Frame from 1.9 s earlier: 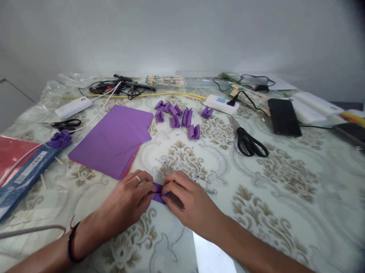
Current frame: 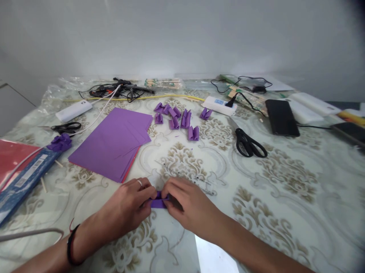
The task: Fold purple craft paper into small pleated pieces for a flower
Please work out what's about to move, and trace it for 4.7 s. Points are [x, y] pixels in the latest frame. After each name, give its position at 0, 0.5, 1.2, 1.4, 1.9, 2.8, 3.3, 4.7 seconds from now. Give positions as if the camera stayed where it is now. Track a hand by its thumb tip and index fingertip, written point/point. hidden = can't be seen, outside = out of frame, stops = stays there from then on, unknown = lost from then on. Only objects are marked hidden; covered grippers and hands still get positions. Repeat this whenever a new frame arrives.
small folded purple paper: [159, 200] [160, 198] [158, 196] [158, 197] [158, 197] [159, 199] [158, 196] [157, 191]
left hand: [144, 197]/[151, 204] [149, 200]/[151, 207] [149, 198]/[157, 193] [149, 198]/[155, 195] [150, 198]/[152, 197] [146, 194]/[150, 201] [153, 194]/[153, 179] [152, 191]/[146, 181]
right hand: [167, 199]/[164, 202] [173, 200]/[172, 208] [164, 203]/[161, 194] [164, 203]/[163, 196] [164, 200]/[166, 199] [165, 200]/[165, 201] [163, 199]/[160, 188] [162, 199]/[165, 212]

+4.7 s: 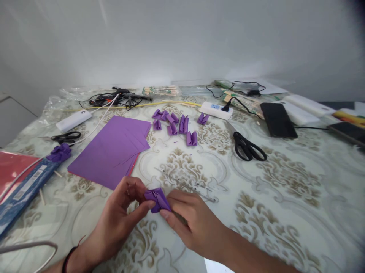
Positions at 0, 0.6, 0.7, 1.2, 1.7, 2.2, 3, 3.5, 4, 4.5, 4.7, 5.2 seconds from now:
small folded purple paper: [157, 200] [155, 214] [155, 219] [159, 211] [159, 208] [158, 201] [159, 213] [155, 214] [152, 206] [154, 205] stops
left hand: [151, 201]/[146, 190] [156, 205]/[150, 216] [155, 206]/[144, 220] [155, 204]/[146, 219] [158, 209]/[147, 224] [160, 207]/[148, 224] [161, 206]/[151, 228] [160, 210]/[149, 226] [156, 199]/[148, 218] [155, 200]/[150, 217] [156, 202]/[151, 220] [160, 207]/[155, 215]
right hand: [162, 209]/[165, 222] [160, 220]/[178, 235] [160, 220]/[181, 233] [161, 217]/[181, 227] [163, 210]/[182, 222] [162, 201]/[175, 201] [163, 204]/[163, 212] [158, 215]/[166, 211] [156, 216]/[168, 223] [162, 204]/[169, 216] stops

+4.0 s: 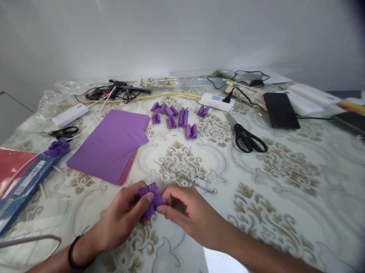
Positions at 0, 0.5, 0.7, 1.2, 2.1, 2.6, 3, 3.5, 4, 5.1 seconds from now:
small folded purple paper: [151, 198] [153, 197] [154, 196] [153, 195] [160, 195] [159, 196] [160, 195] [160, 194] stops
left hand: [155, 191]/[147, 209] [154, 193]/[150, 209] [155, 194]/[150, 211] [159, 199]/[154, 207] [157, 199]/[152, 211] [155, 197]/[144, 212] [153, 196]/[145, 202] [149, 194]/[149, 203] [149, 194]/[147, 204] [144, 192]/[145, 193]
right hand: [155, 207]/[166, 214] [161, 196]/[168, 207] [162, 196]/[170, 206] [163, 197]/[170, 207] [157, 204]/[169, 210] [162, 201]/[171, 213] [162, 203]/[174, 213] [161, 202]/[170, 212] [162, 203]/[172, 213] [169, 192]/[178, 202]

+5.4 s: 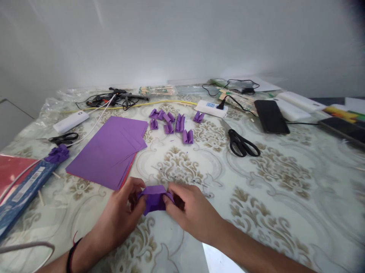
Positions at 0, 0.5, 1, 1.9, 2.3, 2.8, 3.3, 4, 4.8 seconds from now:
small folded purple paper: [155, 198] [156, 201] [155, 203] [158, 204] [158, 209] [156, 207] [156, 202] stops
left hand: [142, 195]/[144, 190] [143, 204]/[150, 196] [142, 203]/[152, 194] [148, 208]/[156, 205] [142, 219]/[158, 205] [144, 214]/[157, 207] [141, 202]/[146, 191] [149, 200]/[141, 218] unknown
right hand: [166, 198]/[174, 206] [165, 197]/[157, 191] [168, 201]/[159, 201] [167, 207]/[159, 202] [169, 210]/[158, 203] [164, 208]/[156, 204] [167, 198]/[166, 209] [168, 194]/[172, 209] [168, 194]/[184, 212]

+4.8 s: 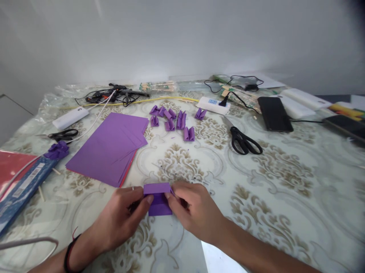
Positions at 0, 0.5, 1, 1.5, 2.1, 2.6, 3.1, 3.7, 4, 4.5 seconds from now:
small folded purple paper: [158, 198] [158, 198] [155, 195] [155, 194] [157, 193] [152, 186] [152, 185] [152, 185] [154, 188] [156, 189]
right hand: [169, 191]/[185, 209] [168, 191]/[185, 209] [167, 191]/[184, 207] [166, 192]/[182, 208] [166, 191]/[181, 207] [164, 194]/[157, 189] [160, 201]/[151, 188] [167, 194]/[158, 193] [166, 196]/[159, 196] [166, 194]/[166, 194]

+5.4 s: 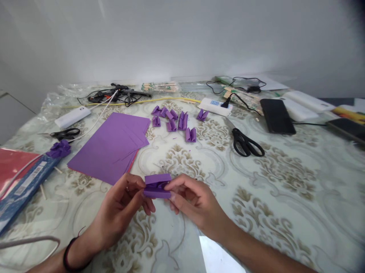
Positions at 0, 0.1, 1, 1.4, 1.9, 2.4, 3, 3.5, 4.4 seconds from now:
small folded purple paper: [157, 186] [157, 185] [158, 185] [159, 188] [156, 185] [155, 186] [156, 193] [156, 194] [157, 197]
left hand: [147, 188]/[145, 190] [147, 187]/[144, 189] [150, 191]/[149, 191] [147, 196]/[153, 201] [150, 190]/[141, 193] [151, 191]/[151, 193] [152, 193]/[148, 199] [153, 194]/[151, 189] [154, 196]/[150, 183]
right hand: [169, 192]/[165, 192] [170, 190]/[165, 191] [166, 192]/[165, 192] [168, 196]/[165, 199] [164, 193]/[170, 189] [163, 190]/[166, 184] [159, 195]/[165, 194] [162, 195]/[161, 198] [160, 196]/[163, 198]

